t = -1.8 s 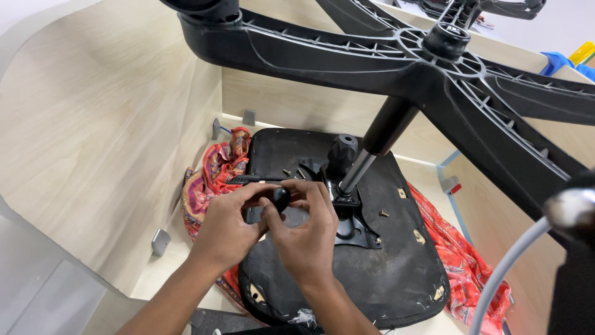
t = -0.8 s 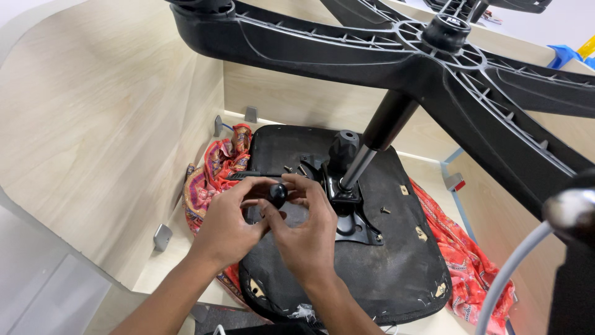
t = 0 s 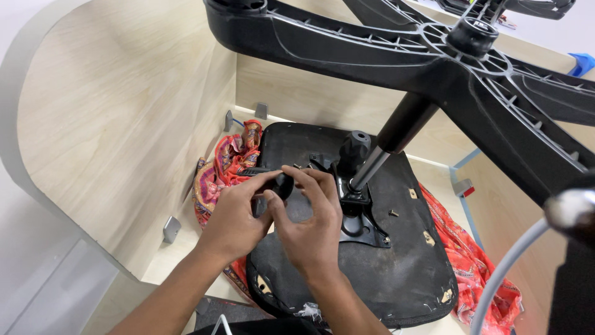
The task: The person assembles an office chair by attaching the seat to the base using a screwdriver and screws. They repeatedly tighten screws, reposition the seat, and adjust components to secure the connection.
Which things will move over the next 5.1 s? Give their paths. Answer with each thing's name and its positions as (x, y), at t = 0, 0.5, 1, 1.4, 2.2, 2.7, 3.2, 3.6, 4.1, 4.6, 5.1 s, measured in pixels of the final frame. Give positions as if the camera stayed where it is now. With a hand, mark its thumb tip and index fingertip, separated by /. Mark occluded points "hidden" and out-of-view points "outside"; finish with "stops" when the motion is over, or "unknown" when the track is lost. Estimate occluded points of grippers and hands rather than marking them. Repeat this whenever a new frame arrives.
black-handled screwdriver: (281, 188) (288, 185) (287, 186) (281, 181) (276, 182) (271, 178) (273, 172) (280, 183) (270, 201) (286, 193) (288, 191)
left hand: (280, 202)/(280, 172) (281, 199)/(288, 169) (283, 192)/(277, 177) (278, 195)/(279, 163) (273, 194)/(271, 170) (270, 187)/(266, 168) (270, 186)/(272, 163) (277, 196)/(280, 172) (266, 214)/(276, 183) (272, 220)/(286, 177) (266, 224)/(263, 214)
right hand: (271, 196)/(286, 169) (279, 187)/(292, 169) (272, 188)/(285, 165) (269, 188)/(285, 162) (271, 185)/(279, 165) (265, 183)/(276, 161) (268, 180)/(279, 159) (271, 184)/(284, 163) (262, 206)/(280, 189) (279, 197)/(290, 177) (289, 187)/(300, 170)

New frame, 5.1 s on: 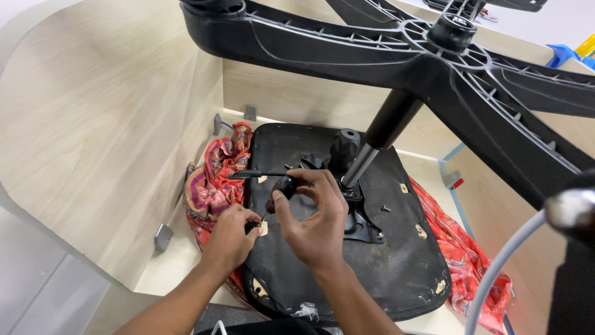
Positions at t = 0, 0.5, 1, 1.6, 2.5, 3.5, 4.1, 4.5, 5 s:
black-handled screwdriver: (279, 195) (279, 193) (277, 192) (275, 231) (273, 238) (273, 239) (272, 232) (262, 241) (262, 253)
left hand: (259, 229)/(256, 220) (255, 226)/(258, 222) (257, 228)/(258, 222) (264, 245)/(276, 207) (270, 253)/(275, 213) (270, 252)/(273, 214) (267, 247)/(268, 210) (257, 255)/(263, 217) (252, 268)/(262, 231)
right hand: (279, 192)/(289, 174) (281, 191)/(288, 173) (278, 190)/(285, 172) (276, 243)/(277, 219) (273, 252)/(273, 225) (273, 253)/(271, 226) (268, 247)/(275, 219) (250, 249)/(276, 235) (251, 261)/(277, 241)

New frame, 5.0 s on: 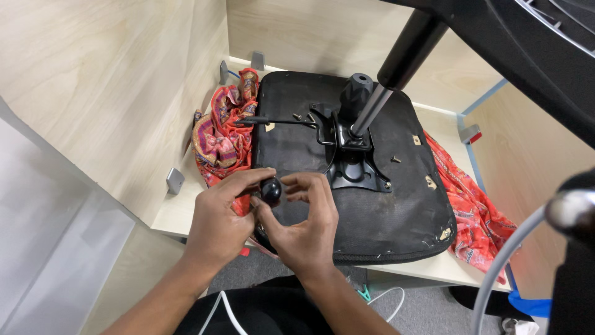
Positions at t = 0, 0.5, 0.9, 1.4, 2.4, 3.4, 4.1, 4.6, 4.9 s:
left hand: (260, 207)/(269, 171) (265, 208)/(272, 171) (267, 206)/(271, 170) (270, 200)/(262, 169) stops

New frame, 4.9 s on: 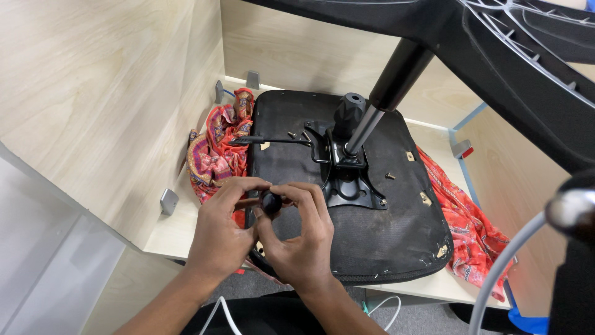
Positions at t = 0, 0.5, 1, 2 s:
black-handled screwdriver: (271, 204) (271, 202) (272, 171) (269, 148)
left hand: (268, 218)/(265, 184) (265, 221)/(268, 183) (264, 191)/(270, 156) (283, 158)/(276, 121)
right hand: (261, 211)/(276, 188) (264, 212)/(274, 186) (262, 179)/(276, 154) (262, 148)/(263, 123)

